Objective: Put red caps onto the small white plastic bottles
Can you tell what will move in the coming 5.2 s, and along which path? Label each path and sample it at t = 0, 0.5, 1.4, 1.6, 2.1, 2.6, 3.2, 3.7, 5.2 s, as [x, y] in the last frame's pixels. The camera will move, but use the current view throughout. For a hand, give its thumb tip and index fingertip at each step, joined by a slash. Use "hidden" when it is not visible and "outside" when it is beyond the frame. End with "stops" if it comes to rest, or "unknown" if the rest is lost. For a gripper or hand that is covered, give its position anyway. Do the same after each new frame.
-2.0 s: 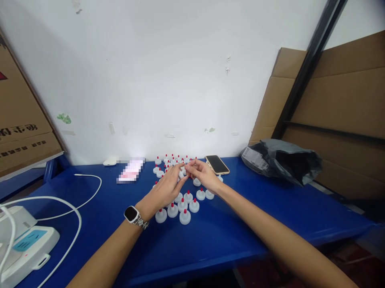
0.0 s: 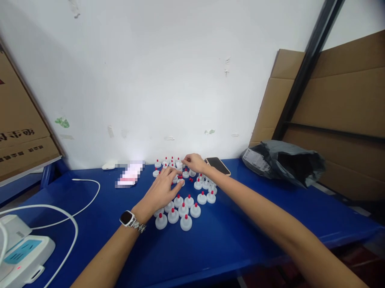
white plastic nozzle top: hidden hidden [203, 168] [193, 165] [181, 175] [183, 175] [184, 176] [185, 176] [202, 179]
left hand: [183, 180]/[185, 175] [183, 181]/[184, 177] [192, 174]/[192, 170] [195, 173]/[193, 164] [184, 180]/[183, 178] [185, 181]/[184, 179] [189, 183]/[190, 176] [191, 182]/[193, 170] [191, 181]/[192, 177]
right hand: [184, 160]/[185, 163] [186, 163]/[190, 165] [204, 165]/[203, 165] [197, 163]/[196, 163] [191, 180]/[195, 180] [185, 168]/[189, 172] [187, 168]/[191, 171] [187, 166]/[193, 179] [201, 174]/[203, 177]

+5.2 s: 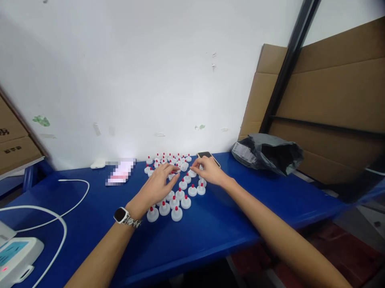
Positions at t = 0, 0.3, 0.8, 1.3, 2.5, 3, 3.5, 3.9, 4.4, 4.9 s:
white plastic nozzle top: [192, 173] [187, 179] hidden hidden hidden hidden hidden hidden hidden hidden
white plastic nozzle top: hidden hidden hidden hidden hidden [200, 169] [189, 166] [161, 175] [162, 176] [168, 176]
left hand: [180, 175]/[182, 171] [174, 173]/[174, 168] [168, 175]/[169, 173] [174, 176]/[174, 177] [174, 177]/[174, 170] [179, 175]/[180, 175] [188, 172]/[187, 164] [163, 179]/[163, 173] [165, 180]/[166, 174] [170, 181]/[170, 168]
right hand: [190, 169]/[192, 172] [175, 162]/[174, 167] [177, 174]/[178, 174] [174, 167]/[176, 169] [180, 170]/[180, 172] [200, 163]/[199, 164] [190, 164]/[193, 165] [174, 167]/[174, 168] [172, 169]/[173, 170] [171, 169]/[172, 170]

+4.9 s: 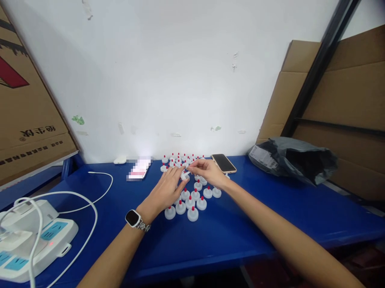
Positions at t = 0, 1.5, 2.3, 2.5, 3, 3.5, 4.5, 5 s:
white plastic nozzle top: hidden hidden [176, 170] [176, 172] [179, 172] [185, 175] [192, 162] [193, 163]
left hand: [187, 180]/[187, 168] [195, 176]/[195, 178] [182, 173]/[182, 172] [180, 174]/[180, 173] [183, 175]/[183, 174] [190, 180]/[189, 176] [182, 174]/[180, 161] [186, 177]/[185, 171]
right hand: [189, 168]/[189, 169] [213, 177]/[216, 178] [187, 162]/[186, 165] [192, 169]/[191, 168] [187, 166]/[188, 166] [188, 168]/[189, 171] [190, 160]/[192, 164] [193, 155]/[194, 158]

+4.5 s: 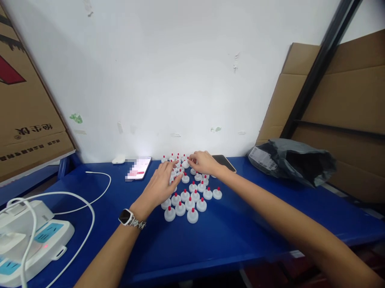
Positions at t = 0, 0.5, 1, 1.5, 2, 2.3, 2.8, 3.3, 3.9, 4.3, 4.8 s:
white plastic nozzle top: hidden hidden [216, 174] [212, 172] [174, 169] [174, 170] [176, 171] [177, 171] [186, 173] [186, 167] [191, 171]
left hand: [182, 175]/[180, 162] [186, 178]/[186, 172] [204, 172]/[202, 169] [199, 175]/[199, 169] [178, 172]/[176, 168] [177, 173]/[176, 169] [180, 175]/[178, 171] [181, 175]/[180, 171] [189, 178]/[189, 170] [185, 169]/[183, 154] [170, 163]/[175, 163]
right hand: [190, 161]/[192, 164] [193, 155]/[194, 159] [216, 168]/[216, 169] [213, 169]/[212, 169] [187, 169]/[186, 170] [188, 172]/[188, 172] [186, 170]/[187, 168] [187, 169]/[188, 169] [190, 167]/[192, 171] [191, 161]/[193, 165] [189, 168]/[189, 170]

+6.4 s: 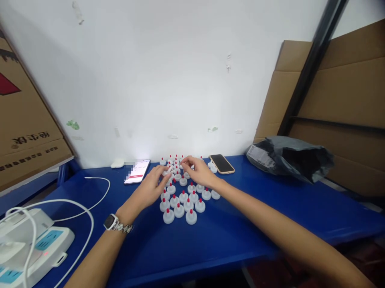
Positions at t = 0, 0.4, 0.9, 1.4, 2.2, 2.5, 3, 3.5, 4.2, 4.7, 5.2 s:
white plastic nozzle top: [168, 171] [158, 172] [164, 176] [176, 169] [180, 168] [181, 173] [183, 162] [193, 167] hidden hidden hidden
white plastic nozzle top: hidden hidden hidden hidden hidden hidden hidden hidden [204, 173] [211, 161] [172, 162]
small red cap: hidden hidden [175, 179] [183, 165] [186, 165] [185, 168] [187, 159] hidden hidden hidden hidden
left hand: [171, 174]/[173, 171] [161, 172]/[164, 173] [165, 176]/[168, 177] [177, 173]/[180, 171] [182, 170]/[186, 173] [185, 175]/[185, 171] [164, 158]/[167, 152] [167, 160]/[168, 161] [184, 162]/[185, 162] [201, 162]/[202, 159] [176, 164]/[177, 163]
right hand: [181, 167]/[180, 168] [184, 177]/[185, 177] [175, 181]/[179, 180] [185, 168]/[184, 167] [187, 164]/[190, 167] [185, 168]/[190, 170] [185, 162]/[190, 164] [192, 164]/[190, 165] [204, 172]/[201, 171] [212, 159]/[210, 157] [193, 163]/[191, 163]

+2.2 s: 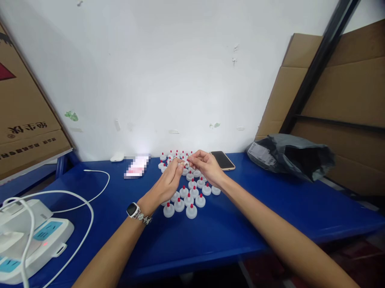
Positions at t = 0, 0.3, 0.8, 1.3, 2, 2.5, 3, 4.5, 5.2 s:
white plastic nozzle top: [182, 163] [182, 168] [185, 157] [194, 163] hidden hidden hidden hidden hidden
white plastic nozzle top: hidden hidden hidden hidden [205, 169] [212, 157] [173, 157] [178, 179] [183, 158]
left hand: [183, 165]/[187, 168] [186, 170]/[187, 166] [165, 152]/[168, 147] [168, 155]/[168, 156] [185, 157]/[186, 157] [202, 157]/[203, 155] [178, 159]/[178, 158] [181, 183]/[182, 178] [185, 168]/[183, 147]
right hand: [189, 159]/[191, 162] [187, 162]/[192, 165] [187, 157]/[191, 159] [193, 159]/[191, 160] [205, 168]/[202, 167] [214, 155]/[212, 153] [194, 158]/[192, 159] [180, 170]/[183, 174] [191, 152]/[193, 161]

